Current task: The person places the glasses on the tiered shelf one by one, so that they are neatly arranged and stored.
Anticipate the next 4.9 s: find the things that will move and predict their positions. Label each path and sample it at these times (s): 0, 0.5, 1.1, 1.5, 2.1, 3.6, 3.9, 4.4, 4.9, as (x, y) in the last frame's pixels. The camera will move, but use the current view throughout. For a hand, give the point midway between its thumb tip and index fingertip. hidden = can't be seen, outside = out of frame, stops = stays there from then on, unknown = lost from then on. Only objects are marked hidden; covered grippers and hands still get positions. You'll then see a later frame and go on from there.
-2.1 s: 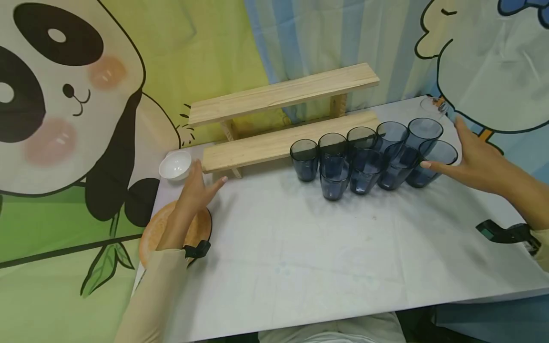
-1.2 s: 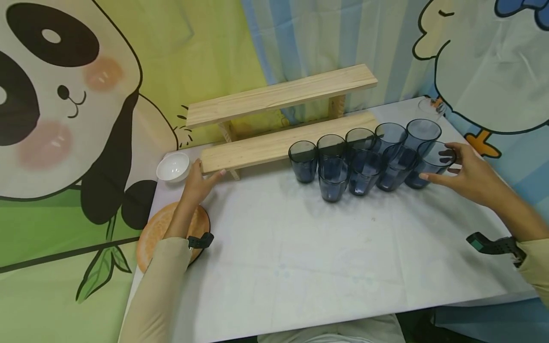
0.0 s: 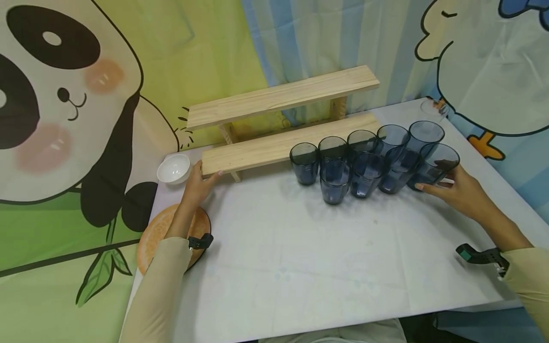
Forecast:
tall blue glass: (433, 168) (433, 167) (433, 167) (434, 167) (436, 170) (472, 140) (470, 121) (438, 93) (412, 82)
right hand: (427, 171) (428, 171) (428, 169) (429, 170) (432, 173) (465, 139) (464, 121) (434, 93) (409, 81)

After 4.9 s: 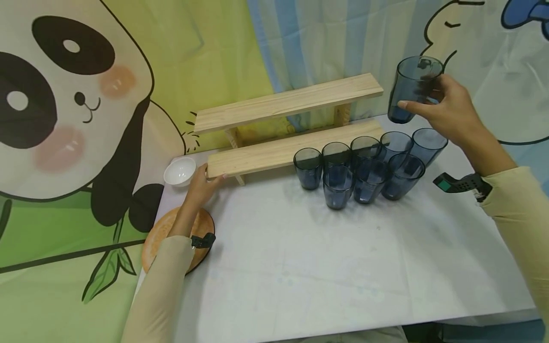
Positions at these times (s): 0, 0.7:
tall blue glass: (413, 89) (394, 72)
right hand: (411, 88) (391, 71)

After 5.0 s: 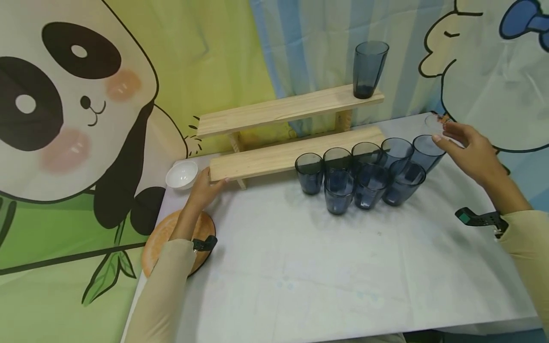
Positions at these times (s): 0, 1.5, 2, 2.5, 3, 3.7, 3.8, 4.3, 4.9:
tall blue glass: (424, 156) (424, 157) (424, 157) (424, 158) (425, 157) (439, 137) (440, 131) (429, 115) (411, 102)
right hand: (443, 128) (424, 160) (423, 161) (424, 162) (427, 161) (439, 141) (439, 134) (431, 119) (414, 105)

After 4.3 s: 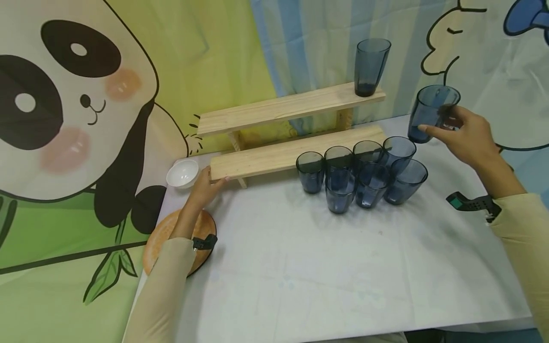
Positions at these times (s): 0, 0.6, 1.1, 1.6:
tall blue glass: (431, 113) (414, 100) (385, 82) (356, 79)
right hand: (434, 117) (417, 102) (384, 86) (354, 81)

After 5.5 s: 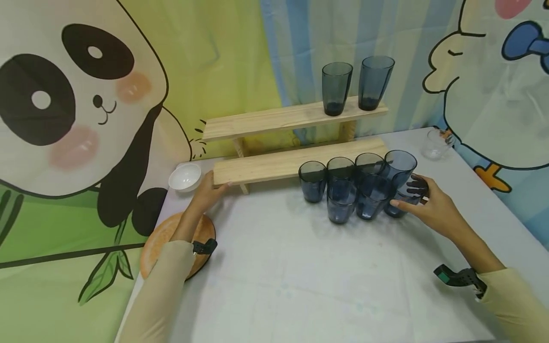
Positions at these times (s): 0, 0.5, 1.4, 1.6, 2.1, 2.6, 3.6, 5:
tall blue glass: (406, 195) (406, 195) (407, 195) (409, 195) (419, 191) (438, 155) (341, 114) (300, 94)
right hand: (405, 187) (400, 197) (401, 199) (403, 199) (413, 197) (430, 158) (337, 117) (300, 86)

